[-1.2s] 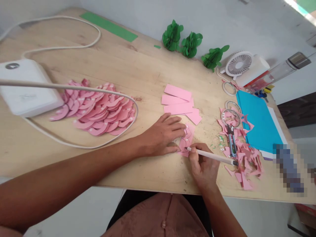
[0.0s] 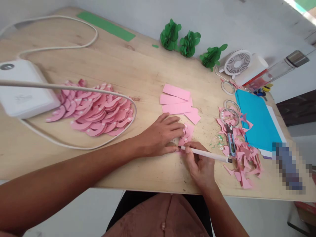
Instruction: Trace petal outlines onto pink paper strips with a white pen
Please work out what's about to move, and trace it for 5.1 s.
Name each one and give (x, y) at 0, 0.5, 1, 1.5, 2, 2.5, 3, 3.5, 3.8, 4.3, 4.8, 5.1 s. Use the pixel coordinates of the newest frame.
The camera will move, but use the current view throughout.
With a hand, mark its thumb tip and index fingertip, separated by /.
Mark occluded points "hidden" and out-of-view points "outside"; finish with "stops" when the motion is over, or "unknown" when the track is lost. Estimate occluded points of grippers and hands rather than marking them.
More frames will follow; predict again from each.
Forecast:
white pen: (205, 154) (208, 153) (206, 154) (207, 153) (210, 152) (211, 153) (212, 154) (214, 161) (206, 159) (196, 161) (197, 159) (197, 158)
pink paper strip: (186, 139) (186, 139) (186, 139) (186, 139) (186, 140) (186, 140) (186, 140) (186, 141) (186, 141) (182, 145) stops
left hand: (178, 147)/(183, 139) (179, 149)/(183, 139) (179, 148)/(183, 139) (179, 148)/(183, 139) (179, 149)/(182, 139) (178, 149)/(183, 139) (178, 149)/(182, 139) (178, 149)/(183, 139) (179, 148)/(183, 140) (182, 140)/(186, 134) (179, 143)/(181, 138) (179, 143)/(180, 139)
right hand: (187, 148)/(183, 148) (190, 148)/(185, 149) (188, 148)/(183, 149) (190, 148)/(186, 150) (193, 148)/(188, 149) (194, 147)/(189, 150) (194, 147)/(190, 148) (197, 146)/(195, 139) (199, 143)/(197, 134) (192, 148)/(187, 139) (195, 147)/(189, 139) (195, 147)/(188, 139)

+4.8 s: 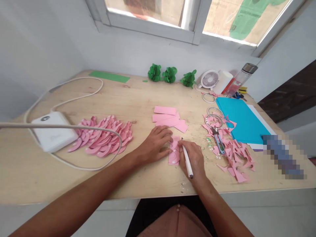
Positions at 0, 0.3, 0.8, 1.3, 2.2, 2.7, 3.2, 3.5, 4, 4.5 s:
white pen: (187, 159) (187, 159) (187, 159) (189, 160) (200, 155) (200, 155) (203, 158) stops
pink petal template: (174, 149) (176, 149) (176, 148) (176, 149) (185, 140) (186, 140) (187, 139) stops
left hand: (171, 149)/(172, 145) (170, 149)/(171, 146) (168, 147)/(168, 148) (168, 147)/(167, 150) (168, 143)/(170, 143) (170, 144)/(171, 146) (171, 143)/(174, 138) (171, 140)/(174, 138) (163, 139)/(165, 141) (157, 127)/(160, 125)
right hand: (184, 149)/(178, 144) (184, 150)/(177, 144) (183, 149)/(178, 144) (182, 150)/(178, 144) (191, 146)/(189, 141) (190, 145)/(189, 140) (192, 145)/(191, 140) stops

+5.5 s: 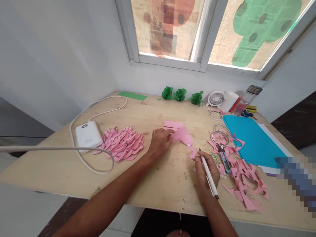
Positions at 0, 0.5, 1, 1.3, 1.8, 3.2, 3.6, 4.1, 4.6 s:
pink paper strip: (178, 134) (189, 145) (194, 154) (193, 158) (192, 158) (189, 154) (191, 156) stops
left hand: (171, 138)/(175, 134) (188, 149)/(185, 144) (193, 160)/(192, 155) (194, 165)/(194, 161) (195, 165)/(194, 162) (192, 157)/(188, 154) (194, 158)/(193, 156) (192, 157)/(192, 159) (195, 161)/(194, 161)

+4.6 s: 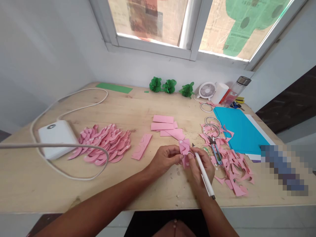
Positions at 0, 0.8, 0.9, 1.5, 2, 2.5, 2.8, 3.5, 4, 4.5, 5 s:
white pen: (204, 173) (201, 174) (200, 174) (197, 174) (202, 170) (202, 172) (202, 171) stops
pink petal template: (185, 149) (184, 151) (184, 151) (182, 150) (184, 156) (183, 156) (183, 156) (182, 157) stops
pink paper strip: (185, 153) (185, 153) (185, 154) (183, 154) (185, 159) (184, 160) (184, 160) (183, 160) stops
left hand: (188, 158)/(186, 157) (188, 156)/(186, 158) (186, 154)/(185, 159) (187, 154)/(185, 158) (186, 156)/(184, 159) (187, 154)/(181, 161) (187, 153)/(181, 160) (185, 154)/(183, 157) (183, 148)/(181, 155) (182, 147)/(177, 156) (182, 147)/(177, 157)

